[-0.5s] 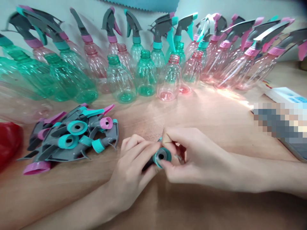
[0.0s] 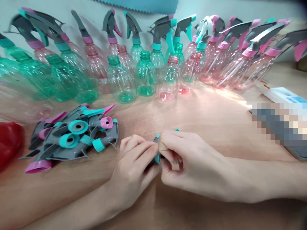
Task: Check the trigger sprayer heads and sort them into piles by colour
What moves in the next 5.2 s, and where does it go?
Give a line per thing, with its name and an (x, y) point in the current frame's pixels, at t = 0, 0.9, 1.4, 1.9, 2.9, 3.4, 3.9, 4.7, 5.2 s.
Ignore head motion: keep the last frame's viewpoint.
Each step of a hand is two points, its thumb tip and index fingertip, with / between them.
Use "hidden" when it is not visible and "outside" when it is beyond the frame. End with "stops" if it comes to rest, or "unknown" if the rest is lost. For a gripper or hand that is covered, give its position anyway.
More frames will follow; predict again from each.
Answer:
grey and teal trigger sprayer head: (156, 155) (156, 150) (152, 148) (154, 151) (155, 151) stops
white gasket disc: hidden hidden (162, 151) (159, 150) (159, 154) (159, 155) stops
left hand: (157, 157)/(160, 164) (157, 153)/(163, 146) (162, 153)/(161, 144) (162, 157)/(162, 146) (165, 160)/(163, 149) (165, 162)/(166, 150) (166, 163)/(166, 156) (167, 162)/(165, 150) (167, 162)/(166, 149)
right hand: (172, 164)/(175, 164) (180, 161)/(172, 165) (174, 152)/(183, 162) (166, 147)/(170, 152) (168, 151)/(163, 158) unknown

